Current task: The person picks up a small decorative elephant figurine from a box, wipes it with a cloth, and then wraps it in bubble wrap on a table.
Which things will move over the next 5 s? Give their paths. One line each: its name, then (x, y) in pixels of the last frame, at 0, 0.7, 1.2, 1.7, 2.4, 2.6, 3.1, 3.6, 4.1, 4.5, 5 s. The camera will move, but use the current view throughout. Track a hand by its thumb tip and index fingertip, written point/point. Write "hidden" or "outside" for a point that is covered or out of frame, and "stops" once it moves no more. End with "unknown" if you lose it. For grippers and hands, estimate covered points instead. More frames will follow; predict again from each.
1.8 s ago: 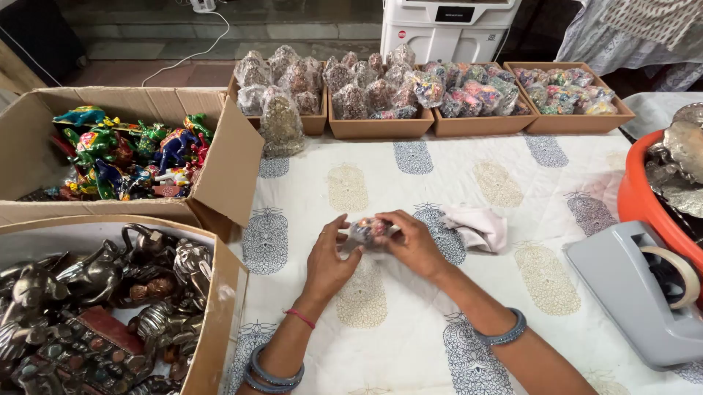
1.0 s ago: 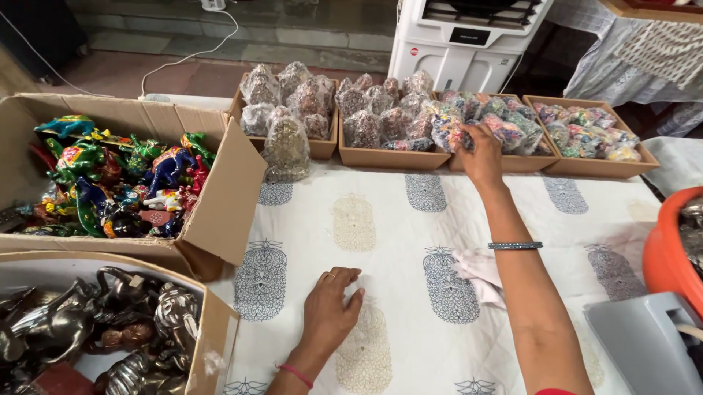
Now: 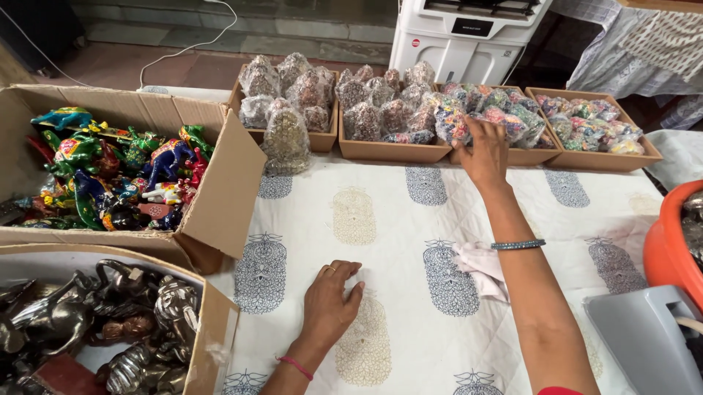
pale pink wiping cloth: (478, 264) (455, 285) (365, 276) (372, 280) (375, 281) (380, 284) (395, 286) (401, 282) (398, 282) stops
small green painted elephant figurine: (75, 153) (75, 153) (75, 153) (75, 153) (75, 153) (75, 153) (75, 153) (75, 153) (75, 153) (102, 145) (111, 158)
left hand: (359, 285)/(358, 268) (378, 318)/(389, 311) unknown
right hand: (455, 144)/(467, 120) (449, 302)/(449, 271) (366, 287)/(366, 264) (372, 294)/(372, 268) (377, 292)/(374, 272) (381, 294)/(379, 272) (394, 293)/(391, 270) (401, 290)/(399, 267) (395, 290)/(395, 268) (393, 291)/(392, 269) (392, 291)/(389, 269)

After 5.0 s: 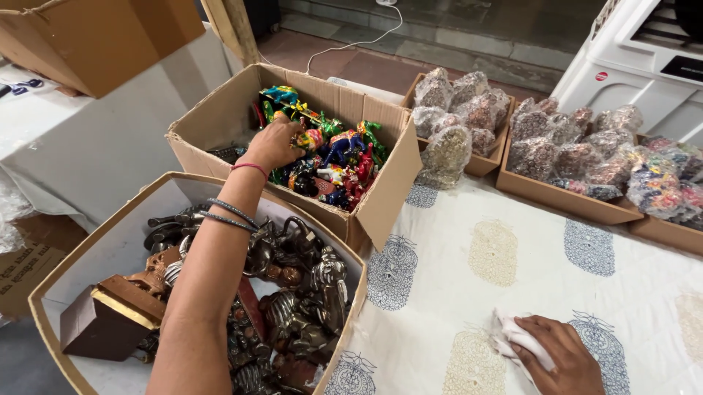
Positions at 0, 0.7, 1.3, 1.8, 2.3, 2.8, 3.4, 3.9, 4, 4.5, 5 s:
pale pink wiping cloth: (518, 338) (517, 337) (514, 335) (611, 340) (541, 353) (567, 347) (546, 339) (563, 341) (535, 336) (545, 342) (566, 355)
small green painted elephant figurine: (309, 139) (304, 67) outside (550, 330) (518, 326) (540, 331) (523, 325) (531, 320) (514, 318) (529, 313) (532, 315)
left hand: (304, 154)/(299, 128) (305, 85)/(291, 70) outside (534, 341)/(540, 313) (513, 342)/(516, 333) (526, 343)/(529, 324) (519, 340)/(524, 324) (522, 335)/(519, 316) (514, 332)/(513, 317) (513, 328)/(511, 318) (521, 331)/(520, 307)
right hand: (517, 346)/(519, 322) (515, 345)/(520, 322) (521, 344)/(520, 319) (634, 326)/(642, 311) (542, 342)/(545, 321) (576, 321)/(581, 334) (550, 342)/(555, 317) (562, 339)/(574, 314) (543, 350)/(546, 318) (562, 365)/(536, 341) (586, 356)/(568, 336)

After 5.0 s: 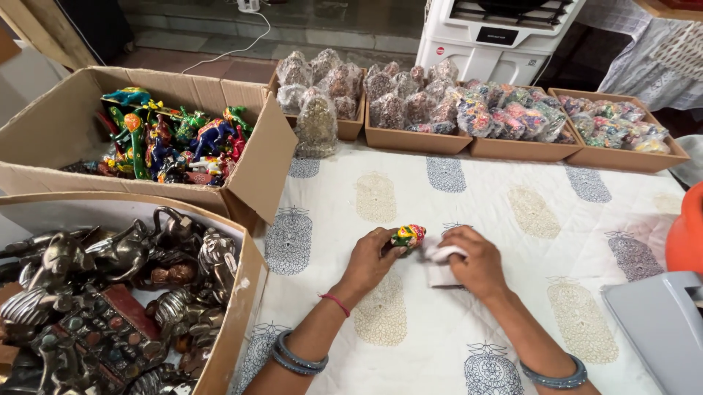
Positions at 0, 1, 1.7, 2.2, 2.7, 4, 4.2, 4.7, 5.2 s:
pale pink wiping cloth: (443, 261) (442, 253) (440, 273) (429, 252) (435, 261) (442, 246) (444, 249) (423, 245) (414, 256)
small green painted elephant figurine: (409, 236) (416, 245) (415, 247) (414, 251) (401, 238) (415, 244) (416, 246) (401, 252) (401, 234)
left hand: (404, 252)/(400, 234) (411, 256)/(404, 217) (416, 271)/(399, 216) (421, 269)/(408, 231) (391, 240)/(400, 223) (412, 257)/(414, 220) (412, 259)/(413, 219) (402, 267)/(405, 217) (399, 253)/(399, 225)
right hand: (456, 256)/(440, 246) (438, 242)/(436, 232) (435, 249)/(430, 242) (430, 249)/(419, 231) (432, 255)/(424, 241) (438, 249)/(429, 231) (444, 247)/(434, 235) (422, 263)/(408, 241) (425, 270)/(410, 258)

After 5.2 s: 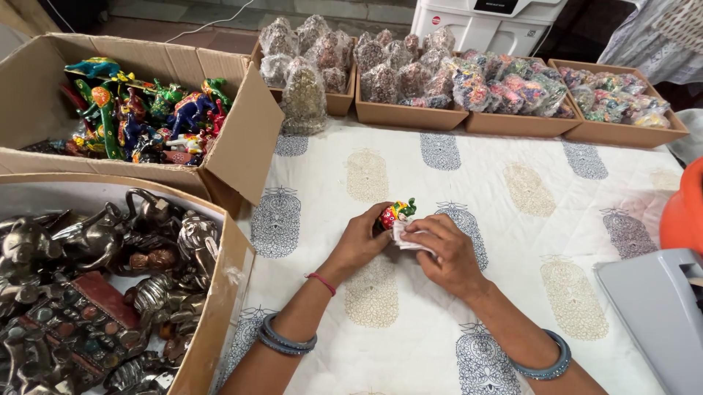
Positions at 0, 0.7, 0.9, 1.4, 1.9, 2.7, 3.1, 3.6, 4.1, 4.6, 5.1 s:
pale pink wiping cloth: (409, 237) (431, 230) (435, 228) (412, 223) (420, 230) (415, 243) (414, 234) (414, 247) (403, 237) (426, 226) (435, 226)
small green painted elephant figurine: (395, 215) (401, 228) (403, 225) (391, 219) (393, 220) (397, 220) (395, 232) (393, 231) (388, 237) (395, 222) (398, 225)
left hand: (393, 234)/(393, 205) (405, 244)/(404, 209) (402, 237)/(400, 206) (397, 229)/(391, 207) (398, 234)/(390, 207) (390, 241)/(393, 207) (379, 241)/(398, 208) (373, 239)/(396, 208) (380, 242)/(398, 210) (393, 239)/(388, 208) (396, 244)/(390, 212)
right hand: (420, 252)/(404, 239) (417, 236)/(419, 223) (420, 230)/(430, 222) (415, 245)/(410, 211) (423, 248)/(417, 227) (421, 250)/(414, 240) (432, 242)/(415, 225) (423, 245)/(411, 239) (422, 250)/(398, 234) (425, 234)/(420, 214) (421, 227)/(427, 226)

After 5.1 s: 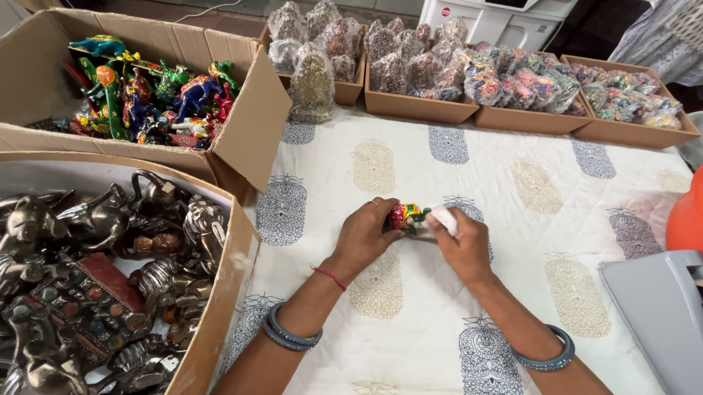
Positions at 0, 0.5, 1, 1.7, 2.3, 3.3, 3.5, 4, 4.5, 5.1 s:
pale pink wiping cloth: (443, 219) (423, 225) (434, 214) (410, 233) (417, 224) (408, 222) (405, 222) (412, 221) (416, 219) (407, 227)
small green painted elephant figurine: (405, 217) (399, 214) (399, 203) (396, 206) (394, 213) (389, 220) (385, 221) (385, 217) (395, 224) (387, 231)
left hand: (403, 236)/(398, 204) (402, 231)/(394, 207) (402, 221)/(389, 196) (397, 223)/(384, 202) (385, 225)/(391, 197) (383, 231)/(398, 195) (389, 241)/(394, 189) (384, 243)/(393, 190) (393, 245)/(400, 200) (387, 243)/(402, 202)
right hand: (429, 221)/(434, 219) (422, 241)/(421, 205) (426, 222)/(428, 204) (415, 249)/(408, 222) (408, 245)/(407, 203) (411, 246)/(394, 212) (411, 245)/(390, 214) (425, 239)/(408, 218) (428, 237)/(410, 208) (420, 243)/(393, 224)

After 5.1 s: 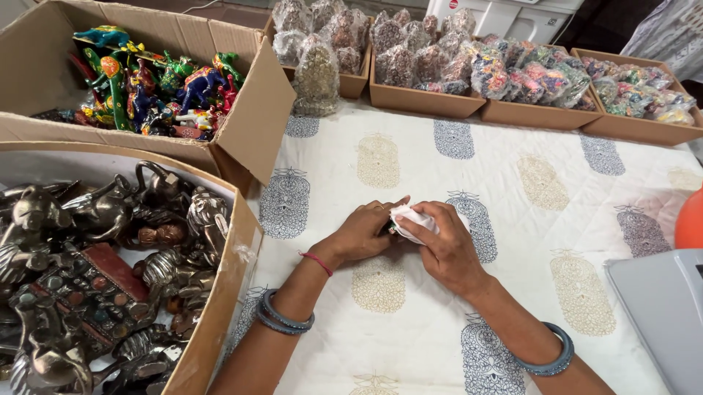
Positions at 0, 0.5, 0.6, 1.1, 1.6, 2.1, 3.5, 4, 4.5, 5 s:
pale pink wiping cloth: (412, 222) (419, 224) (428, 216) (420, 218) (414, 233) (422, 215) (430, 226) (433, 228) (422, 216) (438, 222)
small green painted elephant figurine: (391, 226) (399, 209) (397, 210) (398, 211) (403, 206) (400, 207) (400, 209) (410, 220) (403, 218) (405, 213)
left hand: (391, 238)/(407, 197) (394, 225)/(401, 186) (399, 223)/(400, 185) (395, 197)/(396, 182) (399, 199)/(399, 182) (401, 213)/(404, 190) (395, 215)/(399, 196) (418, 247)/(402, 187) (412, 242)/(396, 184) (411, 236)/(399, 203)
right hand: (424, 239)/(398, 219) (429, 234)/(410, 223) (438, 230)/(420, 217) (424, 236)/(409, 208) (418, 240)/(396, 222) (425, 233)/(414, 203) (437, 231)/(427, 218) (429, 217)/(424, 209) (418, 231)/(409, 212) (431, 223)/(428, 206)

